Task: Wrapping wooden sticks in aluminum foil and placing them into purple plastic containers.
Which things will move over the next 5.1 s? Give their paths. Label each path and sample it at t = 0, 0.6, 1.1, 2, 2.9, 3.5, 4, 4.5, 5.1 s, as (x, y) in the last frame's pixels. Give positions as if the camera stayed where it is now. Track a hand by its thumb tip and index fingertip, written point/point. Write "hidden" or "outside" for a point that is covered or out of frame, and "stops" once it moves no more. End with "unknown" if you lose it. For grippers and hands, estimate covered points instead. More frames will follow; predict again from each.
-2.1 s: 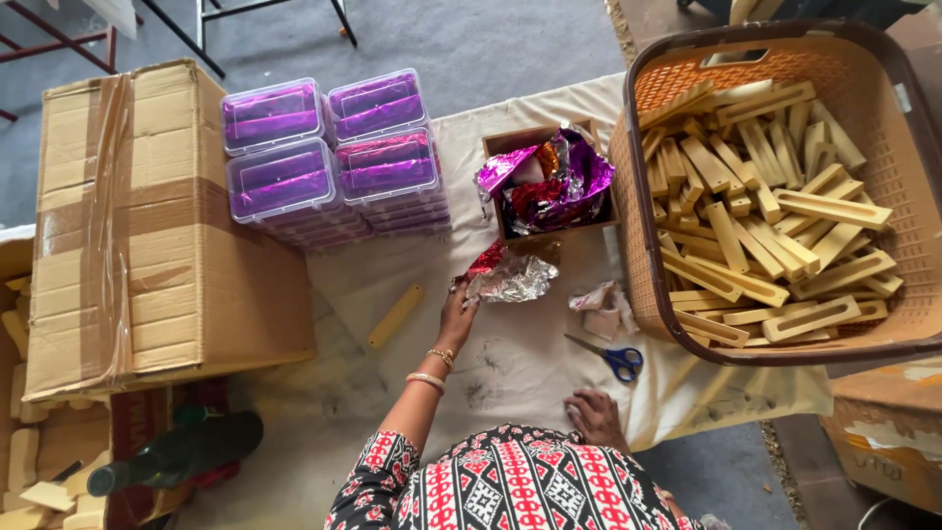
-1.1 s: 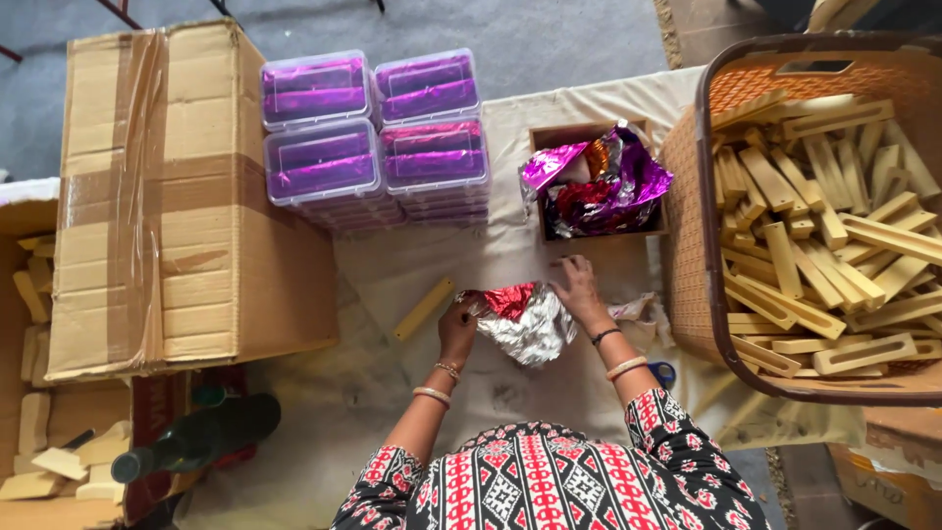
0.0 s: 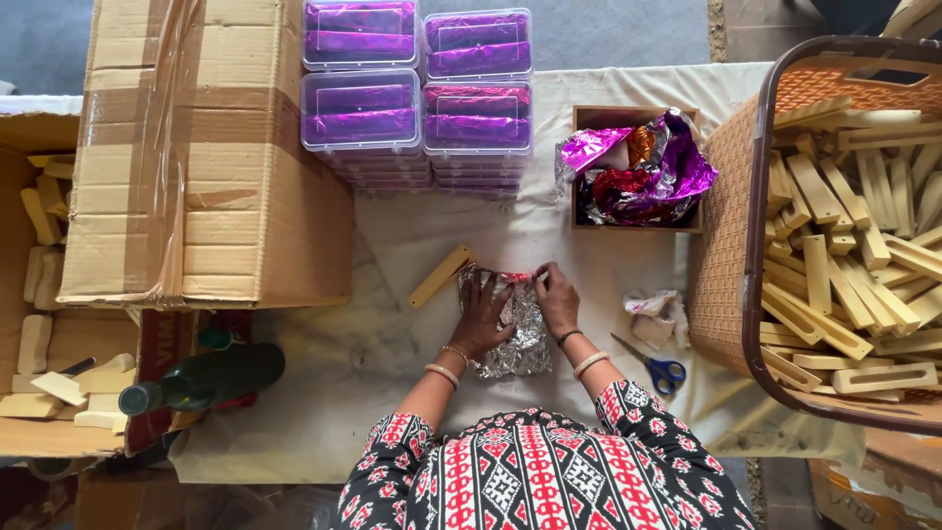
wooden stick with small hole: (440, 275) (440, 275) (440, 275) (440, 275) (440, 275) (437, 270) (510, 296) (510, 298) (507, 307)
left hand: (513, 326)/(512, 282) (510, 327)/(508, 281) (507, 331)/(507, 290) (509, 330)/(510, 282) (499, 323)/(503, 287) (444, 283)/(429, 266) (500, 312)/(497, 291) (500, 313)/(498, 291) (491, 325)/(481, 290)
right hand: (535, 276)/(541, 272) (521, 295)/(519, 272) (512, 292)/(507, 266) (500, 305)/(492, 286) (507, 325)/(499, 258) (506, 325)/(499, 256) (500, 317)/(499, 258) (525, 296)/(509, 266) (532, 280)/(523, 262)

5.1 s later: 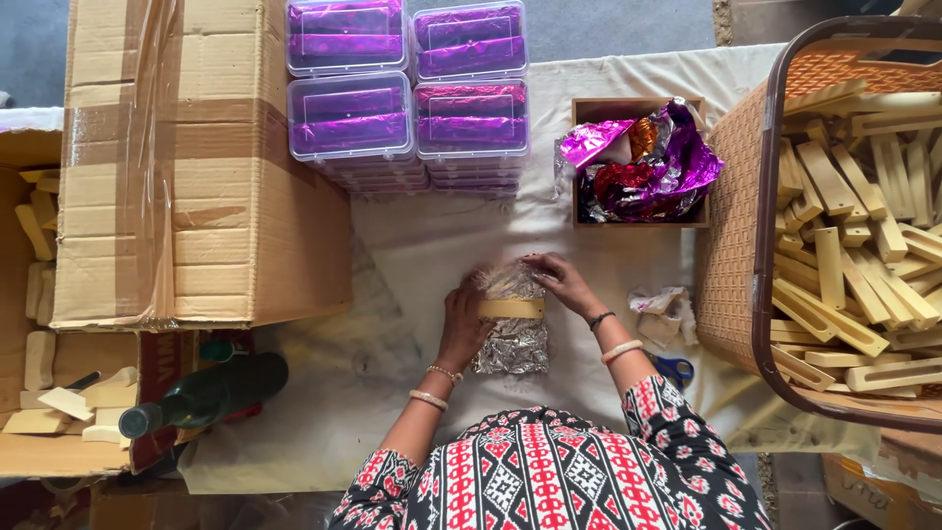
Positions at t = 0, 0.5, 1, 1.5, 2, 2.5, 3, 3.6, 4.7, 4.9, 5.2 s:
left hand: (493, 326)/(482, 291) (481, 319)/(477, 304) (480, 317)/(453, 285) (470, 324)/(474, 307) (469, 324)/(476, 314) (480, 320)/(475, 315) (472, 321)/(474, 300) (466, 321)/(476, 296) (467, 317)/(472, 293) (488, 360)/(488, 328) (494, 343)/(495, 336)
right hand: (534, 278)/(525, 261) (532, 311)/(546, 261) (535, 309)/(529, 293) (546, 316)/(538, 309) (546, 316)/(538, 311) (538, 330)/(538, 316) (541, 315)/(536, 292) stops

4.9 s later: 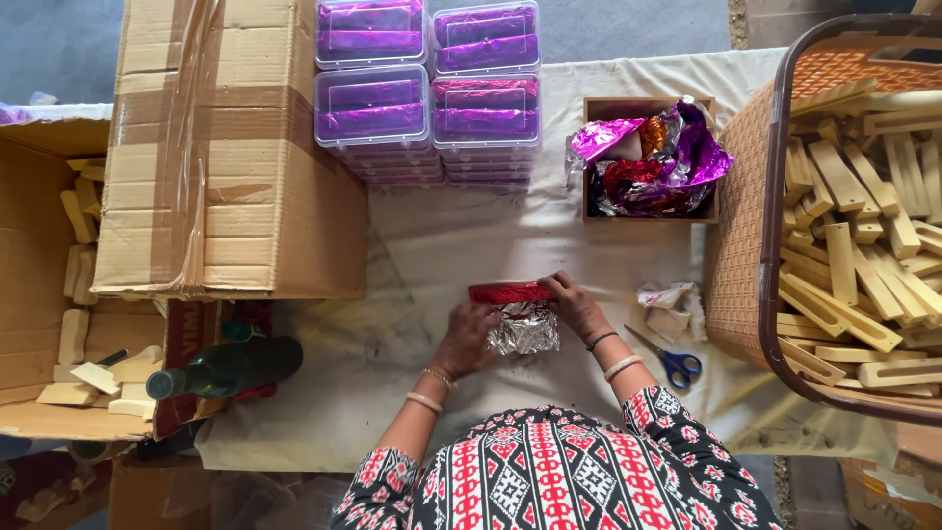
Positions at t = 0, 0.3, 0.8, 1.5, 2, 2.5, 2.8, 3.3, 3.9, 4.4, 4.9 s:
left hand: (496, 350)/(496, 317) (502, 334)/(504, 326) (499, 287)/(501, 282) (504, 288)/(498, 284) (502, 301)/(492, 299) (499, 310)/(492, 304) (494, 309)/(489, 302) (495, 301)/(486, 296) (488, 305)/(491, 301) (486, 307)/(490, 308) (509, 336)/(522, 314)
right hand: (549, 303)/(541, 281) (549, 304)/(541, 282) (554, 311)/(543, 283) (559, 302)/(544, 284) (560, 315)/(549, 303) (554, 315)/(556, 307) (556, 314)/(557, 308) (553, 303)/(559, 300) (555, 303)/(551, 298) (556, 307)/(546, 305) (555, 307)/(546, 306)

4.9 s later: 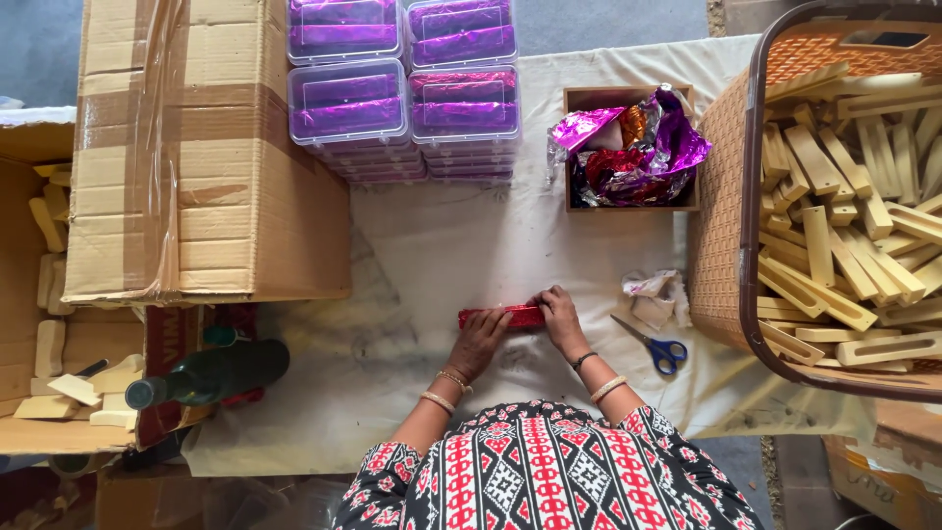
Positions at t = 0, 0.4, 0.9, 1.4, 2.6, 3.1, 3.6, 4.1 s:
red and silver foil sheet: (503, 317) (507, 314) (511, 313) (510, 313) (449, 208) (450, 194) (451, 193) (445, 200)
left hand: (497, 335)/(508, 312) (494, 327)/(509, 304) (490, 327)/(506, 304) (494, 323)/(505, 303) (433, 206)/(402, 194) (428, 188)/(399, 181) (433, 193)/(397, 182) (420, 200)/(385, 190)
right hand: (541, 303)/(533, 302) (542, 299)/(535, 298) (544, 301)/(535, 298) (524, 322)/(519, 301) (478, 203)/(492, 198) (478, 194)/(490, 192) (480, 191)/(492, 188) (499, 197)/(508, 201)

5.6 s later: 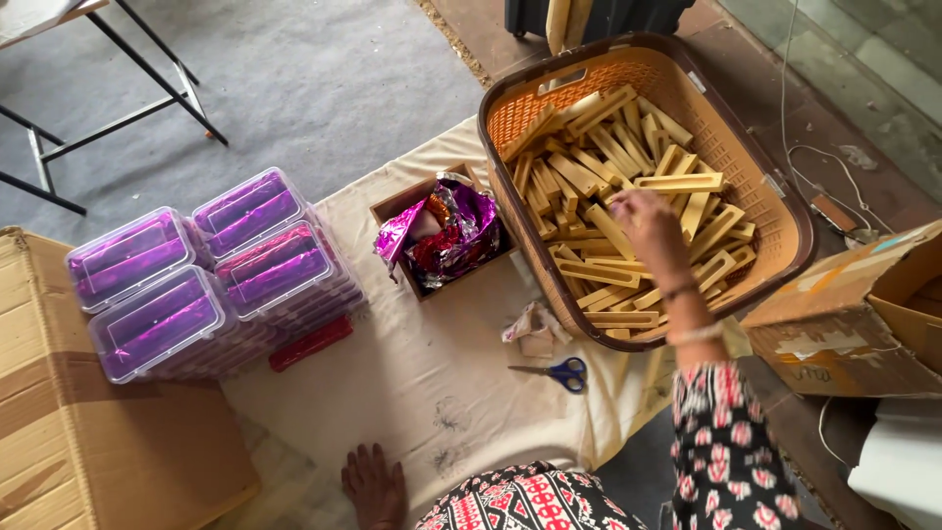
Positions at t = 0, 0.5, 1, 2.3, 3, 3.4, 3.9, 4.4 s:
slotted wooden stick: hidden hidden hidden hidden (591, 206) (480, 359) (460, 376) (462, 395)
slotted wooden stick: hidden hidden hidden hidden (604, 201) (485, 368) (457, 362) (459, 372)
left hand: (398, 463)/(375, 442) (402, 460)/(380, 442) (404, 461)/(380, 444) (402, 458)/(379, 438) (399, 455)/(377, 434) (398, 451)/(376, 431) (395, 455)/(374, 434) (417, 426)/(397, 405)
right hand: (613, 207)/(615, 204) (626, 202)/(639, 200) (673, 158)/(656, 189) (585, 230)/(594, 226) (593, 224)/(605, 203) (493, 375)/(497, 344) (454, 356)/(467, 324) (529, 339)/(525, 324)

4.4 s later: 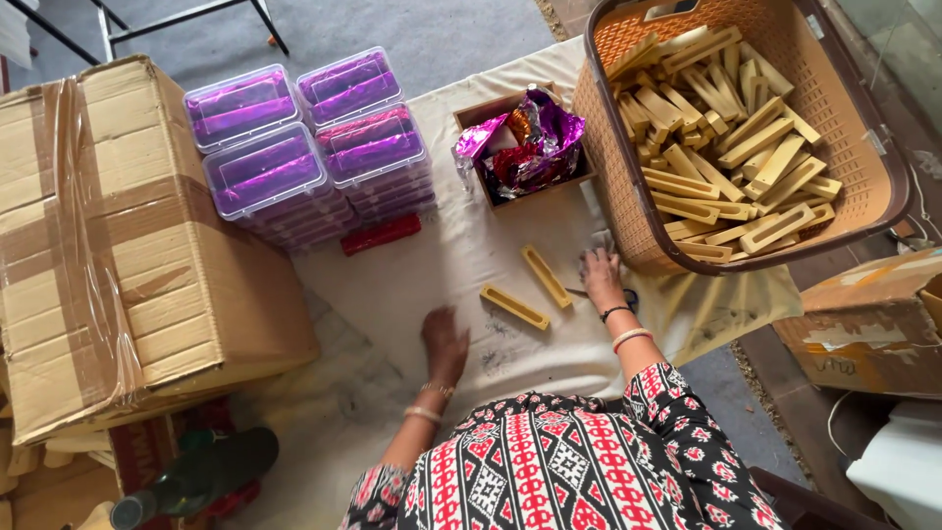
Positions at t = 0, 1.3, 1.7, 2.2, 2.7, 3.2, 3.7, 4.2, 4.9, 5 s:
slotted wooden stick: (515, 308) (504, 303) (506, 303) (505, 302) (504, 299) (501, 309) (503, 306) (501, 301) (481, 269) (483, 267)
slotted wooden stick: (546, 277) (546, 277) (546, 277) (546, 277) (546, 273) (501, 297) (501, 296) (499, 292) (480, 263) (482, 261)
crumpled white rag: (601, 259) (546, 270) (545, 249) (559, 256) (584, 237) stops
left hand: (467, 330)/(453, 307) (484, 313)/(478, 291) (484, 311)/(477, 291) (480, 311)/(475, 291) (472, 308)/(465, 288) (475, 307)/(472, 286) (480, 319)/(476, 292) (471, 309)/(472, 294) (458, 284)/(450, 262) (461, 292)/(441, 260)
right hand: (582, 270)/(580, 255) (535, 291)/(530, 284) (546, 289)/(530, 261) (555, 269)/(560, 261) (553, 302)/(557, 278) (519, 290)/(512, 291) (528, 314)/(525, 289) (529, 303)/(524, 284) (507, 271)/(506, 246) (509, 271)/(512, 237)

